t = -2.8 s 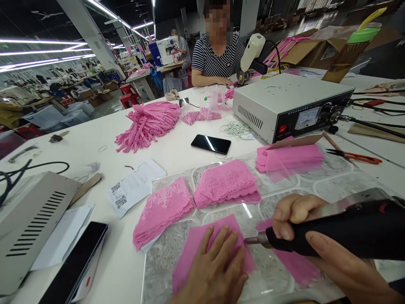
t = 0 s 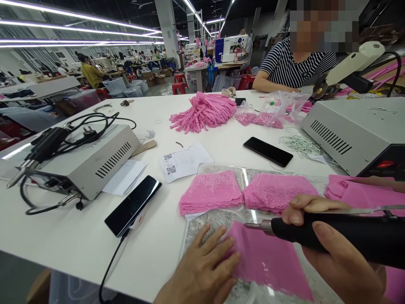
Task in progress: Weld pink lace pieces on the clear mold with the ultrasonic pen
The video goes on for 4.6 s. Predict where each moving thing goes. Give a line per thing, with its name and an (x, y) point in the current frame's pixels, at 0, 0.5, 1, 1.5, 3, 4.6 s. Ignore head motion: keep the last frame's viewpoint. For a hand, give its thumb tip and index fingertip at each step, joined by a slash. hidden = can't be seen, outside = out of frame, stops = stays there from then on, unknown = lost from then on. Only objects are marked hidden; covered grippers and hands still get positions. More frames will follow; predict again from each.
black ultrasonic welding pen: (339, 235) (320, 227) (319, 227) (305, 240) (292, 263) hidden
left hand: (231, 275)/(241, 256) (234, 277)/(238, 255) (234, 285)/(235, 259) (208, 288)/(223, 272) (209, 294)/(221, 278) outside
right hand: (308, 219)/(310, 213) (286, 211)/(288, 207) (283, 210)/(288, 211) (277, 228)/(284, 223) (267, 248)/(271, 250) unknown

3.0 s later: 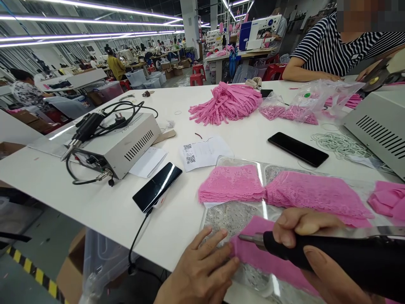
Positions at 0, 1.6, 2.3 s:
left hand: (225, 274)/(238, 262) outside outside

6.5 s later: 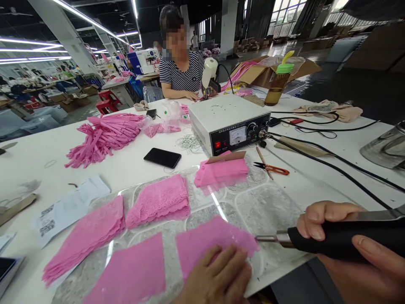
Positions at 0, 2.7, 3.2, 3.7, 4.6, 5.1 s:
black ultrasonic welding pen: (351, 239) hidden (250, 231) (218, 228) (195, 232) (194, 230)
left hand: (251, 303)/(246, 269) (172, 245)/(175, 251) (171, 245)/(175, 248) (176, 274)/(180, 255) (181, 276)/(179, 257) (178, 273)/(179, 255)

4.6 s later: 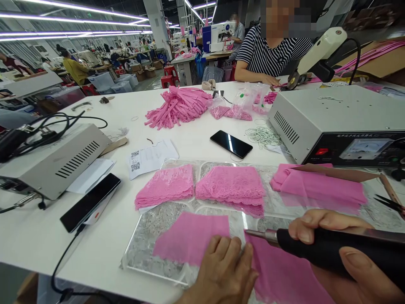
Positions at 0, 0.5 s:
black ultrasonic welding pen: (342, 251) (357, 251)

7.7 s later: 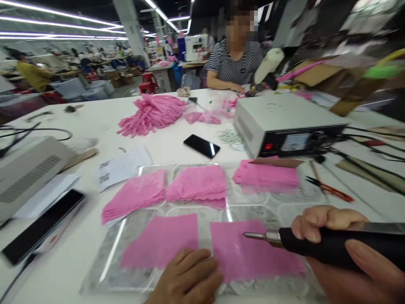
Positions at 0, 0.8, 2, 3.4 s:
black ultrasonic welding pen: (342, 245) (381, 252) outside outside
left hand: (216, 292)/(220, 277) (277, 275)/(271, 256) (270, 277)/(268, 253) (277, 295)/(282, 285)
right hand: (350, 240)/(336, 235) (390, 235)/(375, 231) outside outside

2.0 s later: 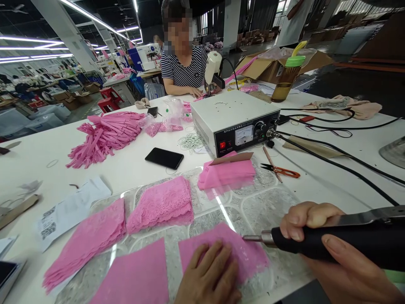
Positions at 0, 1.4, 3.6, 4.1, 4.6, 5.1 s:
black ultrasonic welding pen: (339, 241) (376, 263) (305, 242) (305, 242) hidden hidden
pink lace piece: (221, 252) (221, 252) (227, 261) (222, 258) (196, 273) (146, 297)
left hand: (238, 288)/(236, 261) outside/(253, 291) outside/(197, 297) outside outside/(164, 302) (80, 301)/(108, 281)
right hand: (324, 230)/(316, 229) (389, 260)/(372, 253) unknown

